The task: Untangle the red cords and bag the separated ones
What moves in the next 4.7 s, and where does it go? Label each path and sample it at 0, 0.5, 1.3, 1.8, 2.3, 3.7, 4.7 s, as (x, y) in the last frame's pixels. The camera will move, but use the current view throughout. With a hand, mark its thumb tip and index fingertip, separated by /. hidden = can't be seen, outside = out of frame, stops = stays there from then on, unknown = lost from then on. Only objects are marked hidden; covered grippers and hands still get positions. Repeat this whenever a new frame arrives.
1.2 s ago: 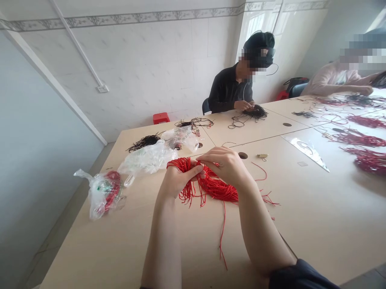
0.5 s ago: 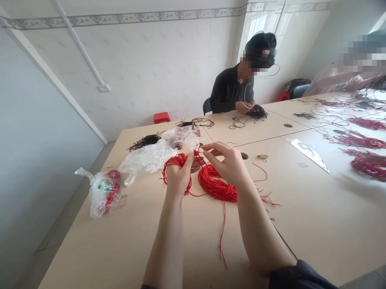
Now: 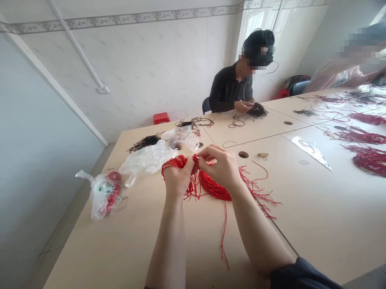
small bundle of red cords: (181, 165) (189, 173) (184, 174) (179, 178) (192, 174) (183, 181) (178, 183)
left hand: (193, 156)/(196, 159) (188, 160)/(197, 155) (187, 158)/(191, 162) (177, 154)/(183, 153) (183, 151)/(199, 148) (166, 155)/(162, 167) (158, 157)/(153, 170)
right hand: (202, 159)/(199, 160) (205, 153)/(198, 154) (201, 164)/(199, 170) (206, 171)/(211, 176) (198, 162)/(195, 166) (217, 166)/(215, 170) (221, 183)/(216, 185)

